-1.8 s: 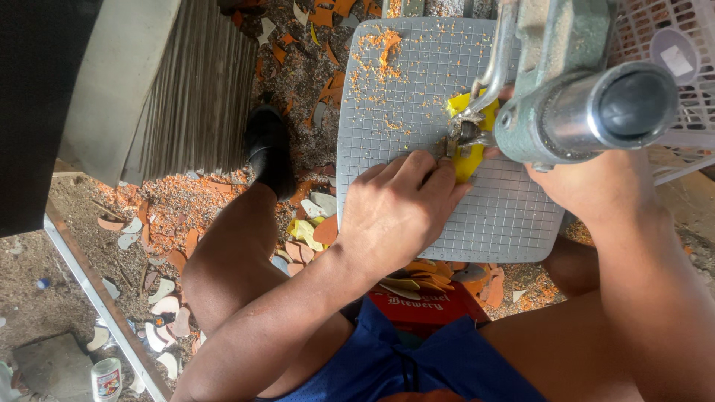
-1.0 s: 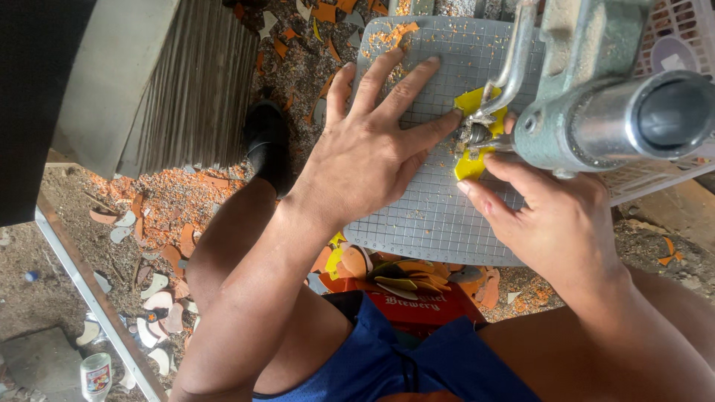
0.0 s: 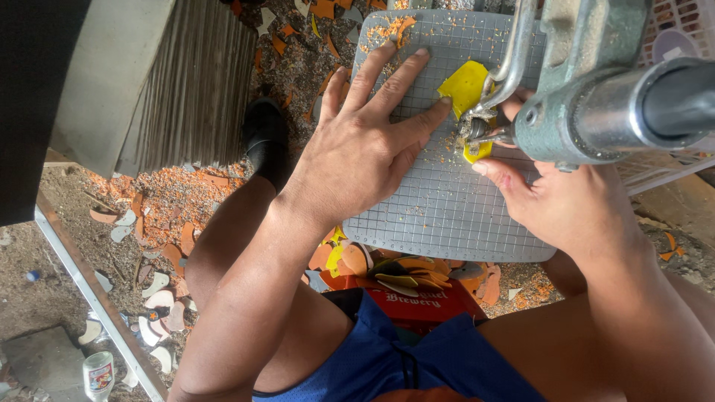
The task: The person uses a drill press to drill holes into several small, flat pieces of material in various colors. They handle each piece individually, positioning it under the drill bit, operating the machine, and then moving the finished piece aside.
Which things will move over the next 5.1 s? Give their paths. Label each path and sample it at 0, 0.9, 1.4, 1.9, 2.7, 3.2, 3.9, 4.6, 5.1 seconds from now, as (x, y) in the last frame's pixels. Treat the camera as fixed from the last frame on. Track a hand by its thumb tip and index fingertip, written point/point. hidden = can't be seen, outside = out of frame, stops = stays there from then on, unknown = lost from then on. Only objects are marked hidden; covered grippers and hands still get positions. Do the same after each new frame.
yellow curved flat piece: (471, 103) (463, 75) (491, 72) (688, 132) hidden hidden hidden hidden hidden
orange curved flat piece: hidden hidden hidden hidden hidden (482, 202) (464, 195) (462, 190) (463, 187)
left hand: (423, 144)/(446, 111) (428, 140)/(453, 115) (357, 40)/outside unknown
right hand: (479, 168)/(499, 101) (525, 118)/(530, 97) (548, 102)/(568, 93) (523, 163)/(532, 148) (419, 243)/(413, 238) (513, 231)/(493, 216) (499, 215)/(488, 190) (495, 205)/(487, 185) (502, 194)/(489, 182)

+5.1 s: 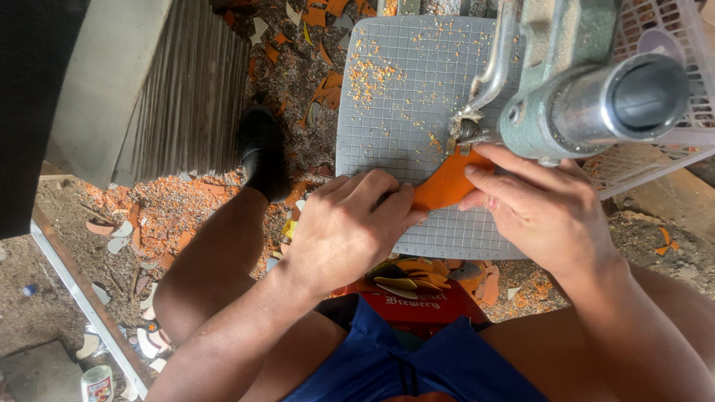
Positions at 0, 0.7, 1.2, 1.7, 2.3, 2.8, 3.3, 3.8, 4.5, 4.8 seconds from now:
orange curved flat piece: (451, 181) (448, 177) (454, 177) (460, 173) (460, 167) (461, 165) (464, 161) (465, 157) (467, 149) (466, 148)
left hand: (422, 220)/(406, 199) (425, 217)/(404, 206) (433, 217)/(415, 196) (440, 217)/(426, 191) (445, 212)/(429, 189) (446, 208)/(430, 189) (451, 205)/(432, 184) (454, 201)/(433, 180) (458, 195)/(435, 172) (457, 197)/(435, 163)
right hand: (491, 187)/(477, 176) (493, 174)/(480, 166) (490, 172)/(480, 156) (496, 165)/(491, 148) (486, 162)/(491, 135) (484, 159)/(498, 135) (484, 153)/(496, 128) (492, 132)/(500, 116) (497, 136)/(522, 115) (493, 131)/(521, 112)

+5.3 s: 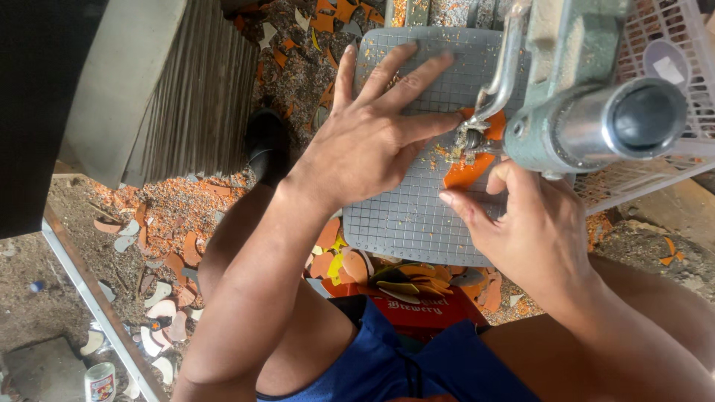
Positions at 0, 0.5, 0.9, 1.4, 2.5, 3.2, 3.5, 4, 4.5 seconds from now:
orange curved flat piece: (479, 154) (477, 143) (474, 135) (470, 125) (464, 107) (458, 99) stops
left hand: (413, 146)/(453, 126) (416, 153)/(451, 127) (415, 165)/(443, 127) (417, 163)/(440, 126) (430, 164)/(435, 112) (428, 159)/(433, 112) stops
right hand: (445, 202)/(496, 189) (454, 201)/(500, 129) (459, 197)/(504, 111) (461, 193)/(493, 112) (467, 178)/(483, 104) (470, 172)/(493, 117) (471, 172)/(502, 140) (475, 172)/(509, 136) (473, 171)/(503, 132)

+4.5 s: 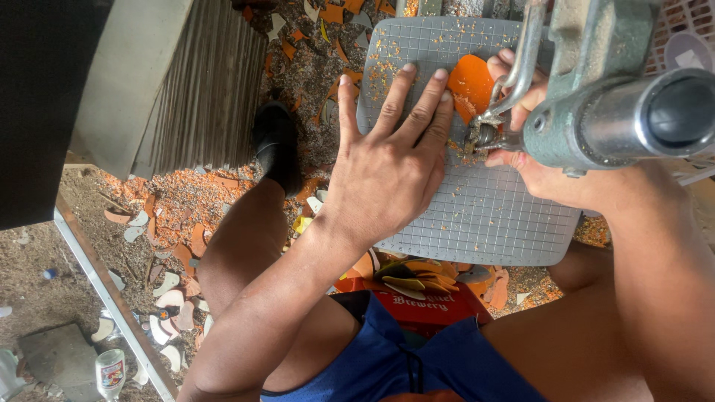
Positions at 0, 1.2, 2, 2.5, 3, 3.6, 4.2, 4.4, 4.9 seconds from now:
orange curved flat piece: (471, 86) (484, 69) (507, 129) (620, 161) hidden hidden hidden hidden hidden
yellow curved flat piece: hidden hidden hidden hidden hidden hidden (488, 224) (477, 209) (478, 199)
left hand: (439, 149)/(444, 99) (444, 122)/(452, 70) (444, 94)/(470, 36) (375, 105)/(389, 66) (350, 122)/(358, 77) (344, 127)/(348, 97) (360, 141)/(364, 114) (381, 172)/(382, 149) (447, 247)/(438, 215)
right hand: (487, 166)/(520, 126) (497, 144)/(519, 115) (564, 138)/(588, 104) (597, 188)/(645, 168) (493, 205)/(506, 205) (406, 249)/(407, 241) (486, 251)/(480, 246) (493, 241)/(482, 231) (494, 228)/(494, 194)

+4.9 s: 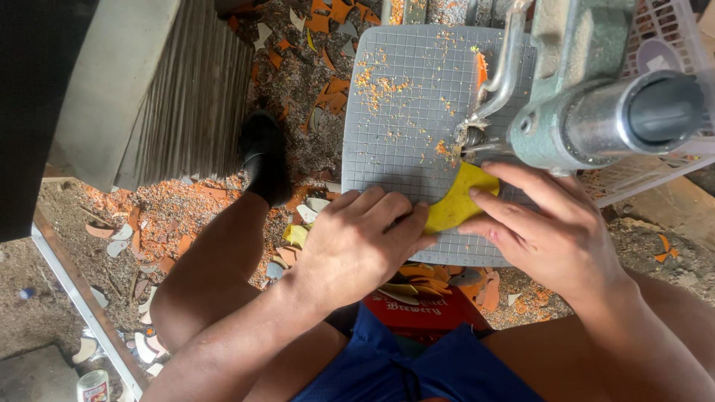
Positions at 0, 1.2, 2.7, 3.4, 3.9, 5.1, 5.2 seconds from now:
yellow curved flat piece: (461, 198) (460, 191) (463, 180) (466, 169) (469, 162) (471, 157) (472, 157)
left hand: (431, 246)/(421, 214) (430, 232)/(421, 207) (448, 217)/(431, 199) (454, 207)/(437, 190) (462, 206)/(443, 183) (419, 171)/(448, 133) (416, 173)/(447, 132)
right hand: (479, 227)/(477, 193) (488, 208)/(477, 185) (490, 179)/(487, 162) (489, 165)/(494, 149) (496, 153)/(506, 138) (453, 205)/(480, 168) (454, 205)/(478, 169)

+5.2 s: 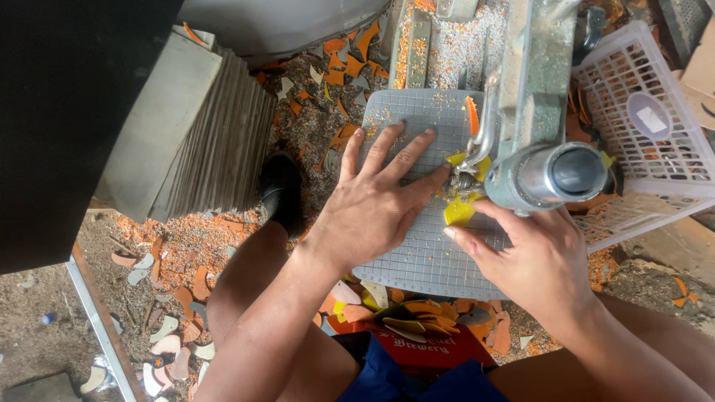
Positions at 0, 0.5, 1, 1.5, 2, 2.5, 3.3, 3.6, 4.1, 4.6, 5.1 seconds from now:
yellow curved flat piece: (467, 194) (465, 183) (460, 166) (452, 151) (449, 146) (447, 142) (640, 112) (628, 126) (608, 148) (591, 168) hidden
orange curved flat piece: hidden hidden hidden hidden hidden hidden hidden hidden hidden (516, 274) (480, 234)
left hand: (418, 208)/(444, 172) (424, 201)/(444, 164) (423, 198)/(440, 164) (419, 195)/(434, 165) (418, 194)/(428, 162) (417, 196)/(428, 159) (364, 95)/(353, 56) (344, 117)/(337, 102) (346, 128)/(339, 116) (351, 133)/(346, 122) (411, 226)/(404, 216)
right hand: (452, 237)/(473, 205) (454, 231)/(475, 201) (464, 218)/(484, 199) (469, 207)/(483, 173) (475, 203)/(489, 172) (478, 197)/(488, 174) (650, 140)/(665, 109) (494, 218)/(495, 204) (437, 288)/(432, 281) (548, 318)/(540, 284) (508, 261)/(506, 229)

